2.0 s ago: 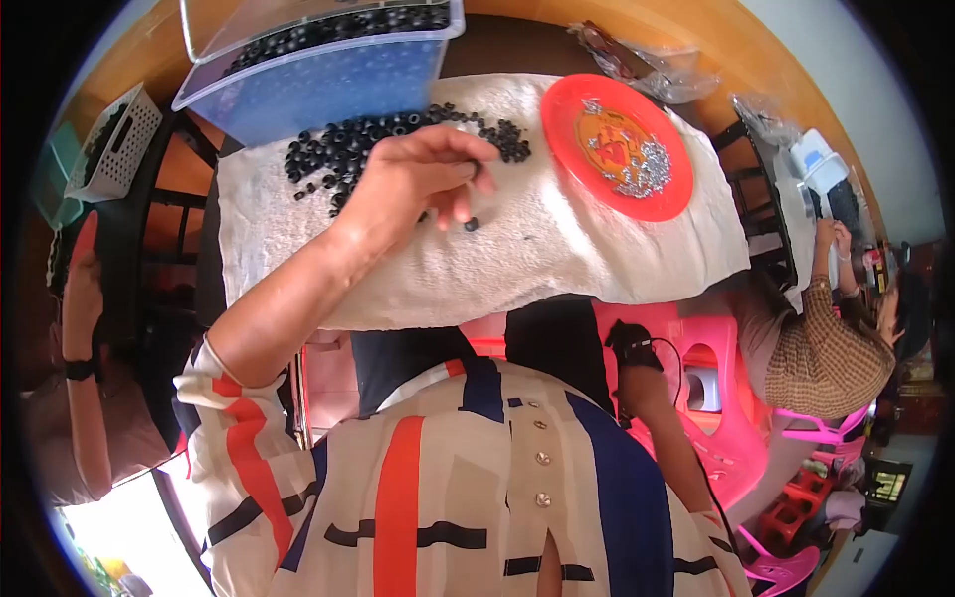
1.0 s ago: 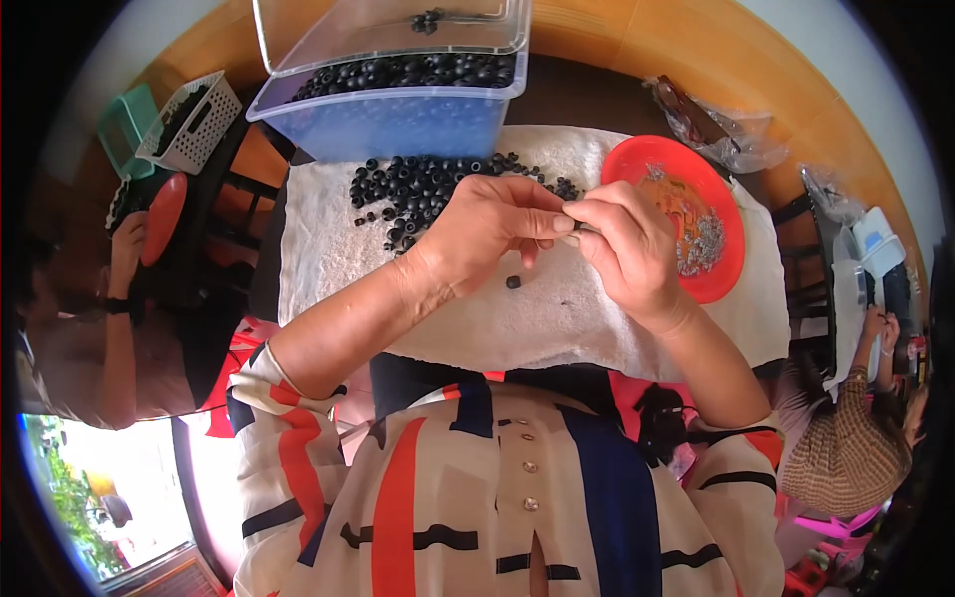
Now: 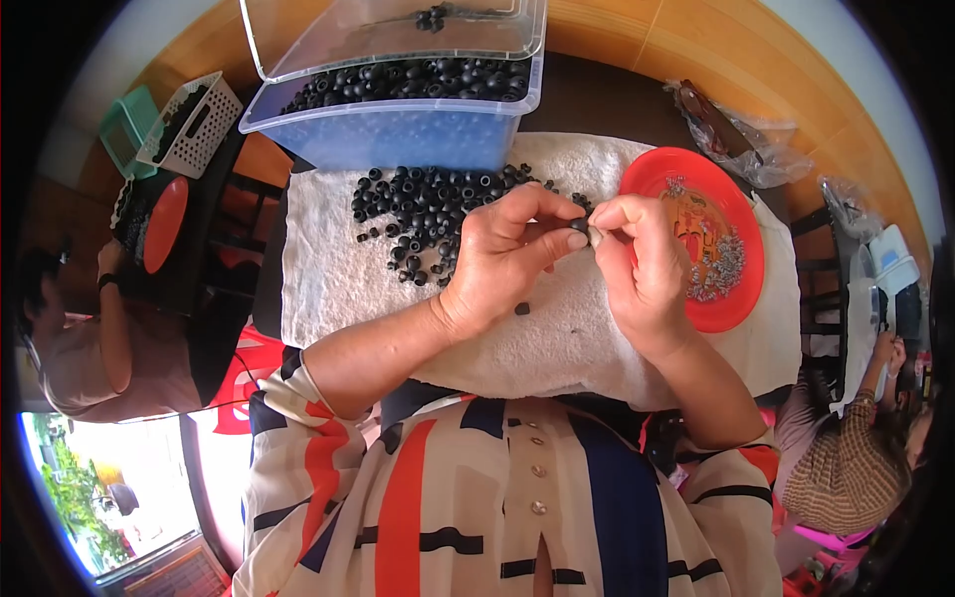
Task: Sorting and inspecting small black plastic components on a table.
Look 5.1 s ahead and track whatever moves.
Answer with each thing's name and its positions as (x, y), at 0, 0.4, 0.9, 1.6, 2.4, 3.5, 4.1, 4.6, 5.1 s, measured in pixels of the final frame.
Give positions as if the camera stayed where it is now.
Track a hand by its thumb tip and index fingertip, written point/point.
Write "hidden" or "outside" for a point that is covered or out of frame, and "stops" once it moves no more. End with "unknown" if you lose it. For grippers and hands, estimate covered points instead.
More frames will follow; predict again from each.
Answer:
round black plastic bead: (580, 228) (577, 225) (580, 233) (567, 229) (546, 198) (561, 212) (575, 216) (573, 216) (557, 185)
left hand: (579, 236)/(572, 217) (571, 235)/(572, 218) (573, 247)/(572, 228) (560, 243)/(567, 225) (544, 207)/(550, 192) (559, 221)/(566, 205) (565, 211)/(577, 207) (563, 210)/(572, 208) (544, 183)/(551, 185)
right hand: (612, 233)/(607, 217) (614, 228)/(614, 210) (607, 235)/(609, 217) (617, 241)/(624, 223) (732, 215)/(730, 204) (684, 192)/(683, 183) (613, 210)/(611, 197) (597, 216)/(579, 201) (615, 213)/(602, 200)

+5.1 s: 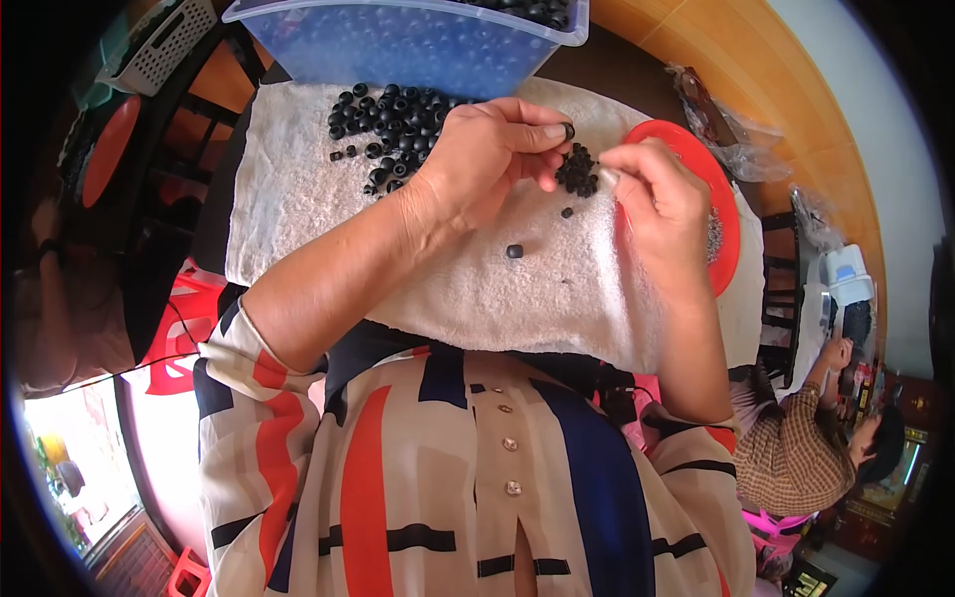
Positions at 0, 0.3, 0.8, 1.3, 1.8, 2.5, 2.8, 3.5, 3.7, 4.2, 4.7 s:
round black plastic bead: (567, 131) (567, 131) (565, 122) (566, 127) (578, 142) (577, 152) (573, 154) (574, 162) (587, 163) (571, 158) hidden
small black plastic plug: (567, 212) (567, 212) (562, 211) (564, 222) (590, 136) (582, 145) (579, 145) hidden hidden hidden hidden
left hand: (554, 126)/(559, 130) (552, 125)/(562, 125) (550, 116)/(559, 117) (552, 122)/(560, 123) (565, 134)/(574, 139) (565, 143)/(572, 146) (567, 154)/(568, 148) (554, 148)/(564, 154) (553, 139)/(568, 149) (570, 145)/(561, 145) outside
right hand: (626, 170)/(618, 154) (587, 213)/(584, 210) (571, 212)/(575, 211) (582, 222)/(578, 217) (601, 140)/(593, 122) (594, 149)/(591, 140) (593, 158)/(592, 148) (574, 170)/(592, 144) (588, 169)/(599, 149) (571, 180)/(584, 141) (632, 147)/(641, 126)

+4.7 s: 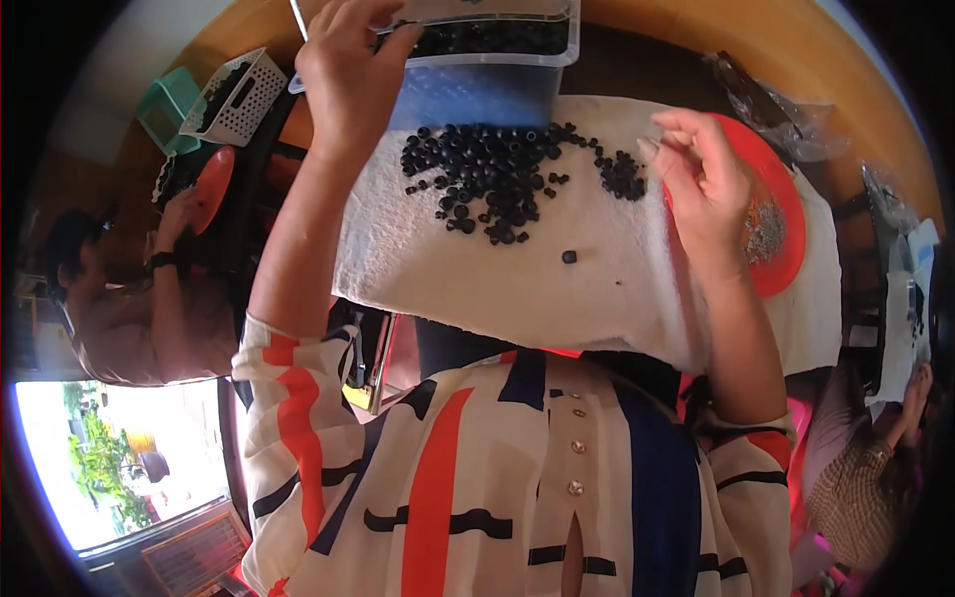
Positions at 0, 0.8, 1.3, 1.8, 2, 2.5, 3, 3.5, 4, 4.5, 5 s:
round black plastic bead: (569, 257) (582, 240) (623, 192) (612, 182) (606, 171) (612, 166) (616, 172) (616, 179) stops
tiny metal spring: hidden hidden hidden (643, 170) (618, 160) (607, 159) (613, 164) (620, 168) (618, 176) hidden hidden
left hand: (414, 27)/(401, 4) (579, 251)/(582, 235) (621, 196)/(629, 180) (598, 166)/(622, 175) (589, 157)/(609, 167) (592, 159)/(605, 162) (595, 165)/(605, 166) (601, 174)/(613, 175) (602, 180)/(611, 176) (607, 189)/(616, 184) (599, 181)/(608, 174)
right hand: (659, 145)/(659, 122) (735, 182)/(737, 176) (701, 210)/(703, 204) (670, 177)/(661, 167) (635, 169)/(629, 157) (620, 163)/(612, 155) (622, 166)/(616, 158) (629, 174)/(629, 163) (628, 178)/(623, 168) (630, 186)/(630, 175) (627, 192)/(620, 178)

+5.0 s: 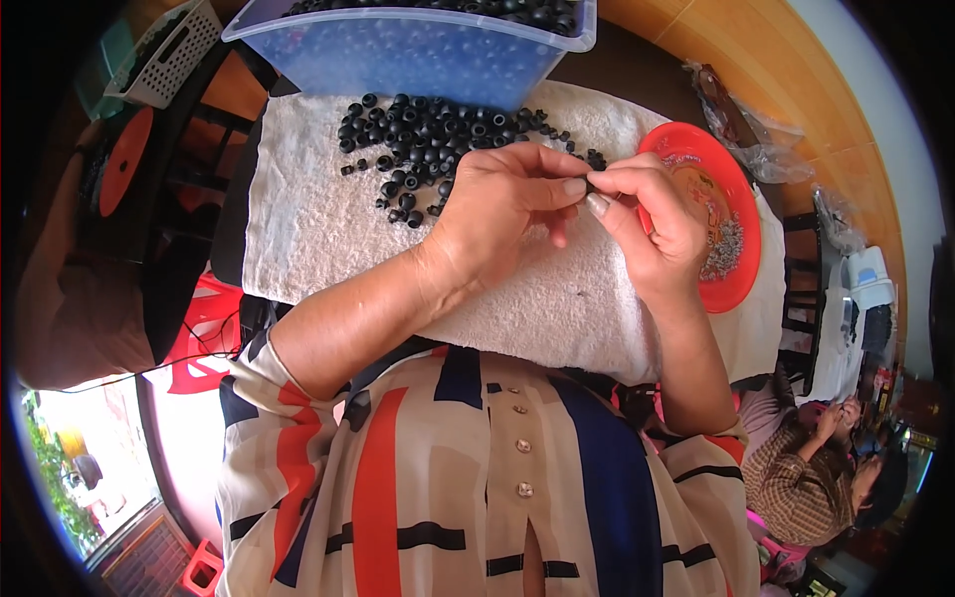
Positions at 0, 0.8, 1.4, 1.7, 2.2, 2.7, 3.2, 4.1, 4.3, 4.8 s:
round black plastic bead: (588, 187) (533, 99) (527, 103) (533, 104) (544, 114) (566, 144) (575, 166) (596, 184) (601, 189) (584, 182)
small black plastic plug: hidden hidden hidden (545, 210) (548, 210) (597, 152) (585, 156) hidden hidden hidden
left hand: (574, 181)/(583, 174) (514, 93)/(529, 90) (512, 99)/(522, 97) (516, 100)/(526, 97) (528, 109)/(538, 106) (556, 142)/(561, 134) (563, 160)/(570, 154) (562, 159)/(577, 167) (573, 168)/(583, 178) (576, 180)/(581, 172)
right hand: (604, 198)/(602, 183) (548, 158)/(538, 148) (545, 173)/(545, 165) (571, 219)/(566, 212) (569, 214)/(564, 209) (606, 162)/(605, 149) (598, 164)/(597, 147) (592, 187)/(610, 160) (596, 193)/(612, 172) (591, 189)/(597, 166)

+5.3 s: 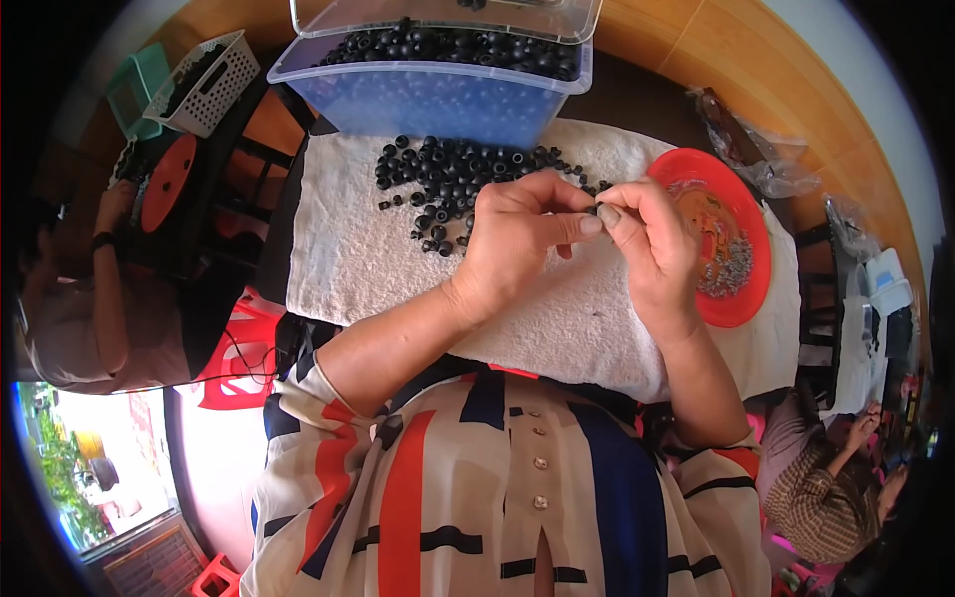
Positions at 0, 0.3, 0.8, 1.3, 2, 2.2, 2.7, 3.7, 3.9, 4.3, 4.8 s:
round black plastic bead: (594, 213) (596, 215) (602, 213) (622, 226) (430, 34) hidden hidden hidden hidden hidden hidden
round black plastic bead: hidden hidden hidden hidden hidden hidden hidden (410, 206) (394, 214) (375, 215) (371, 223)
left hand: (591, 221)/(588, 211) (587, 213)/(590, 211) (584, 197)/(591, 207) (580, 184)/(599, 221) (429, 46)/(413, 35) (365, 29)/(355, 20) (391, 208)/(390, 188) (405, 211)/(404, 193) (391, 219)/(397, 201) (373, 224)/(373, 202) (374, 229)/(369, 206)
right hand: (610, 209)/(613, 203) (609, 210)/(612, 203) (596, 222)/(607, 195) (614, 233)/(629, 213) (621, 216)/(629, 198) (631, 211)/(636, 199) (634, 204)/(637, 196) (622, 217)/(621, 211) (483, 187)/(481, 186) (456, 183)/(453, 188) (455, 191)/(449, 192)

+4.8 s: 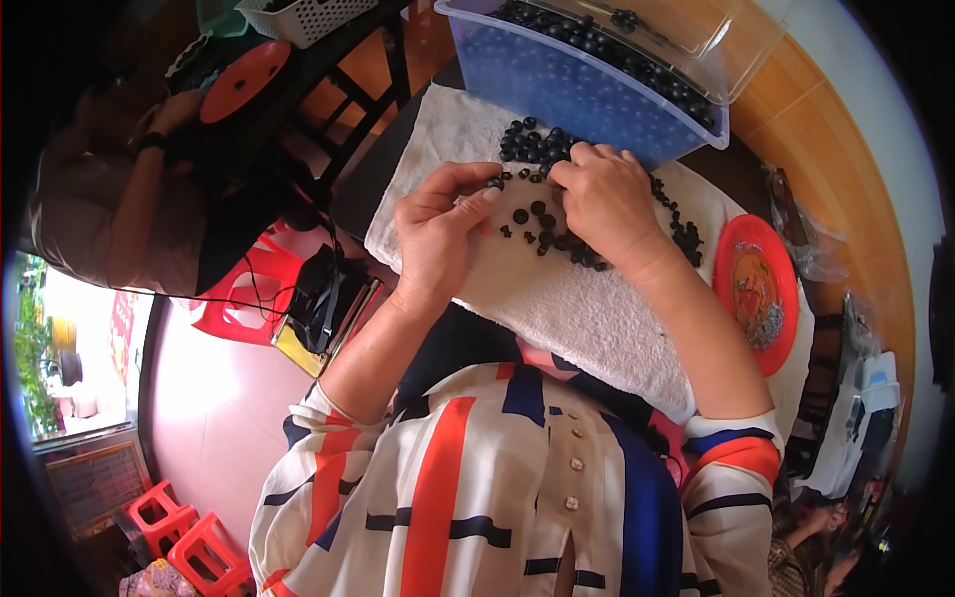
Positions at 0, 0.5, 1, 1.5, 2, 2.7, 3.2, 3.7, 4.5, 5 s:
round black plastic bead: (494, 185) (474, 186) (607, 282) (649, 261) (691, 241) (687, 248) (686, 263) (688, 295) (684, 230) (685, 227)
small black plastic plug: hidden hidden hidden hidden hidden hidden hidden (666, 204) (697, 221) (693, 219)
left hand: (496, 191)/(496, 168) (470, 194)/(477, 168) (597, 283)/(617, 276) (638, 225)/(648, 210) (685, 240)/(693, 231) (679, 244)/(685, 236) (679, 260)/(684, 257) (682, 298)/(691, 290) (677, 226)/(681, 219) (680, 224)/(679, 216)
right hand: (571, 186)/(564, 184) (629, 230)/(641, 227) (657, 203)/(664, 205) (696, 242)/(699, 229) (717, 250)/(722, 236) (704, 262)/(709, 239) (713, 251)/(719, 237) (682, 204)/(681, 202) (706, 221)/(696, 219) (701, 223)/(698, 219)

